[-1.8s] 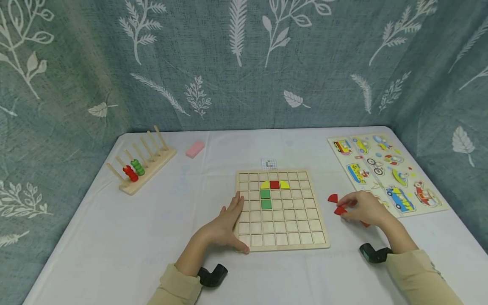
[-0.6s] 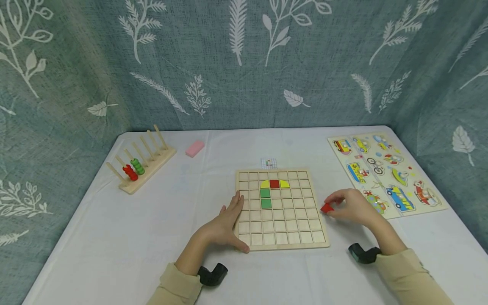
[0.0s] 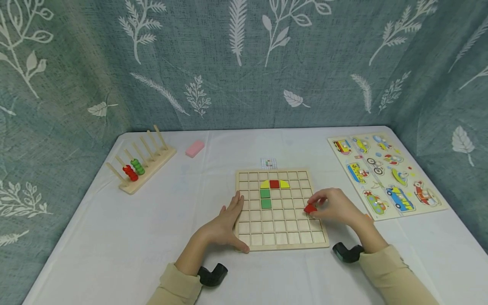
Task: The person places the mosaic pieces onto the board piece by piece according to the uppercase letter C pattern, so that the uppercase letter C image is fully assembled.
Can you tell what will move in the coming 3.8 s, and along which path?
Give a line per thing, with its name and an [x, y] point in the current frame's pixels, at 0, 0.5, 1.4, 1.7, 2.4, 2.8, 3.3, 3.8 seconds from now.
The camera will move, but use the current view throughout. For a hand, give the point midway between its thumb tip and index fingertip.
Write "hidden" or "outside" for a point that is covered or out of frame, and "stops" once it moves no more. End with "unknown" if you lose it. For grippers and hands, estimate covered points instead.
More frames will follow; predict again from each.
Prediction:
red quarter-circle mosaic piece: [310, 208] [298, 211] [280, 216] [276, 215] [271, 215] [268, 214] stops
right hand: [298, 208] [286, 210] [270, 215] [266, 215] [262, 215] [260, 214] [260, 213] [261, 209]

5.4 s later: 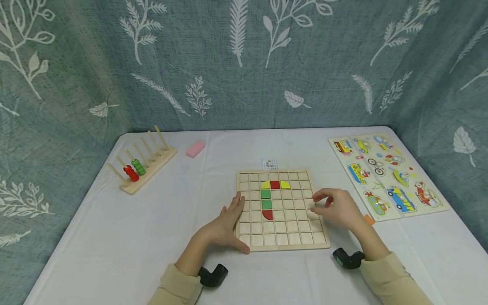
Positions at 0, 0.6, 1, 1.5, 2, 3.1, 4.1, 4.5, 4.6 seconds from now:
orange square mosaic piece: [370, 219] [370, 219] [370, 219] [370, 219] [367, 220] [367, 224] [365, 222] [357, 219] [355, 219]
right hand: [300, 203] [318, 204] [330, 206] [343, 210] [350, 214] [353, 223] [352, 222] [345, 220] [343, 219]

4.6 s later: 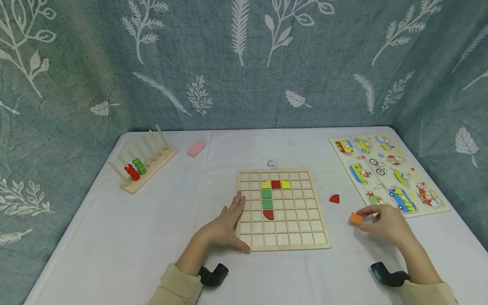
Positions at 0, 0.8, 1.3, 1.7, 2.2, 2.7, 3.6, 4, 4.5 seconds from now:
orange square mosaic piece: [356, 219] [332, 214] [321, 211] [308, 210] [296, 210] [287, 211] [280, 213] stops
right hand: [344, 220] [321, 213] [309, 211] [298, 210] [286, 211] [278, 212] [271, 213] stops

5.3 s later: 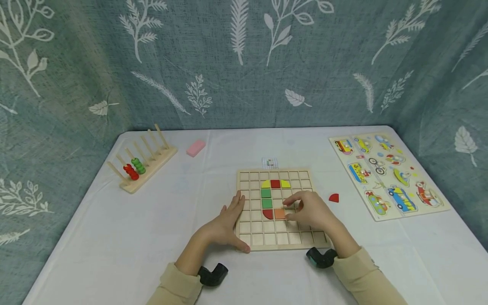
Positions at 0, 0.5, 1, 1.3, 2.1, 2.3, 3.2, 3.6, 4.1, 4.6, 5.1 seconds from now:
right hand: [274, 210] [283, 208] [290, 205] [295, 203] [310, 202] [313, 201] [321, 197] [323, 196] [321, 197] [318, 200] [319, 202]

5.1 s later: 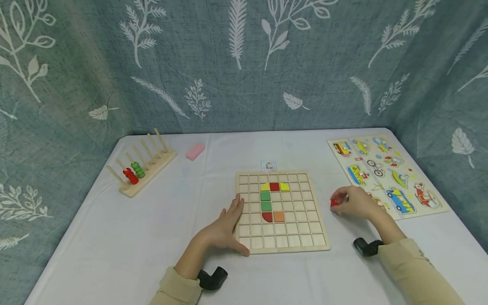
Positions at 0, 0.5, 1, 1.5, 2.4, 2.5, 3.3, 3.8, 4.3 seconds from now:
red quarter-circle mosaic piece: [335, 203] [335, 207] [336, 208] [337, 208] [326, 209] [324, 209] [307, 213] [300, 214] [294, 214]
right hand: [319, 204] [321, 206] [323, 208] [323, 207] [314, 207] [313, 208] [296, 212] [289, 214] [284, 215]

